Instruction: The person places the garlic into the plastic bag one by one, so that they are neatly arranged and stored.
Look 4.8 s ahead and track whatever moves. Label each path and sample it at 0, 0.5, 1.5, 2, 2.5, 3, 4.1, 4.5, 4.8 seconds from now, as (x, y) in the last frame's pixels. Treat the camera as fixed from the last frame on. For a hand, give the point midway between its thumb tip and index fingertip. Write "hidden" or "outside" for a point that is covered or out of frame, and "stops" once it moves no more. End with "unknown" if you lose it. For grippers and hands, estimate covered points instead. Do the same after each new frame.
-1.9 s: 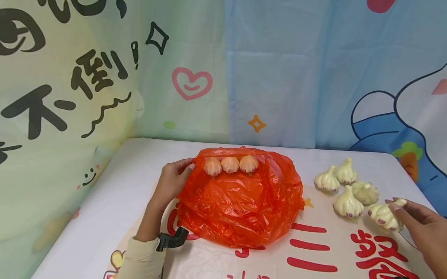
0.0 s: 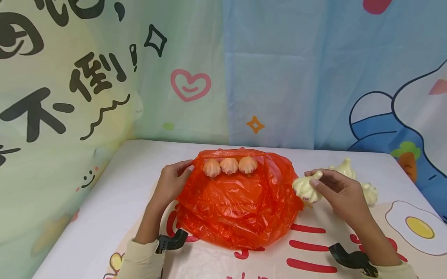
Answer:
white garlic bulb: (307, 188) (283, 185) (245, 181) (227, 182) (216, 185) stops
right hand: (314, 174) (289, 172) (249, 171) (230, 171) (219, 174) (216, 175) (223, 174) (233, 176) (239, 181)

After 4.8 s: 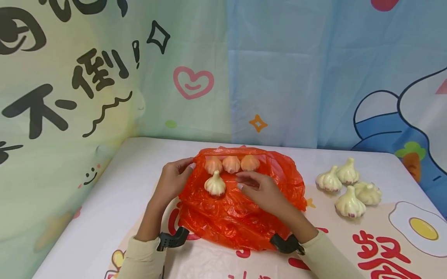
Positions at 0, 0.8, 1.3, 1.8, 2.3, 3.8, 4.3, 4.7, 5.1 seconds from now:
white garlic bulb: (350, 204) (350, 204) (350, 204) (350, 204) (348, 205) (348, 210) (344, 208) (336, 202) (325, 193)
right hand: (242, 180) (277, 186) (327, 182) (363, 184) (358, 189) (350, 193) (347, 191) (338, 185) (331, 178)

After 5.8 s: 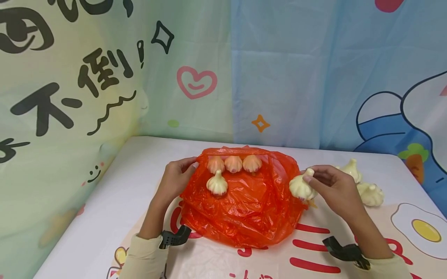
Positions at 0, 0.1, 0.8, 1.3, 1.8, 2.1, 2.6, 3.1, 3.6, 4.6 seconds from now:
white garlic bulb: (303, 187) (299, 186) (283, 181) (264, 180) (244, 177) (238, 179) stops
right hand: (309, 172) (306, 172) (292, 166) (270, 167) (250, 165) (244, 166) (241, 168) (243, 168) (251, 168) (296, 162)

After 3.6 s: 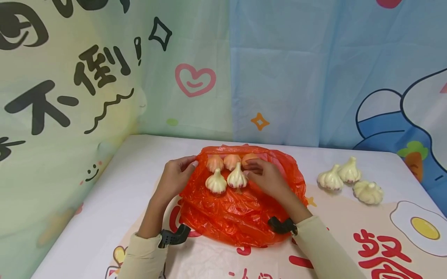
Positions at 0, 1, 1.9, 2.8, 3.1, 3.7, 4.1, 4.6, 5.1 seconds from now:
white garlic bulb: (330, 179) (330, 179) (330, 179) (329, 181) (328, 181) (323, 180) (320, 174) (311, 172) (294, 172)
right hand: (250, 167) (295, 161) (343, 157) (334, 166) (333, 167) (327, 164) (326, 158) (318, 157) (301, 158)

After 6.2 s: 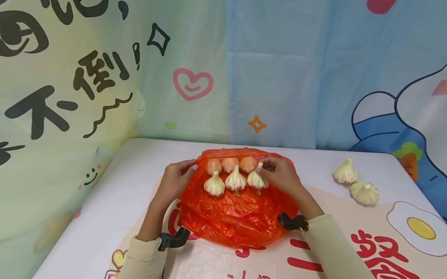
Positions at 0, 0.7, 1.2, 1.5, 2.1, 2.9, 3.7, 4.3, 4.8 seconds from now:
white garlic bulb: (364, 193) (364, 193) (364, 193) (364, 193) (364, 193) (364, 193) (363, 194) (361, 195) (346, 193)
right hand: (262, 166) (262, 166) (264, 164) (269, 166) (293, 170) (362, 166) (365, 185) (367, 185) (352, 182)

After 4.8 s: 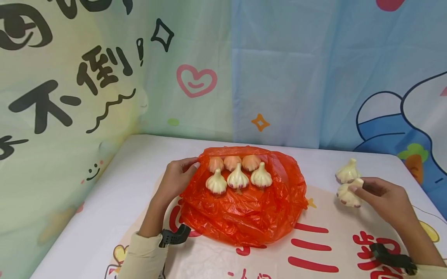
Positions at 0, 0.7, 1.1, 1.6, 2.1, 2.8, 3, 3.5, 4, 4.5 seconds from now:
white garlic bulb: (350, 194) (319, 185) (299, 183) (274, 185) (249, 190) (230, 199) stops
right hand: (355, 182) (323, 172) (304, 172) (277, 175) (251, 180) (231, 191) (229, 191) (230, 185) (254, 177) (294, 173)

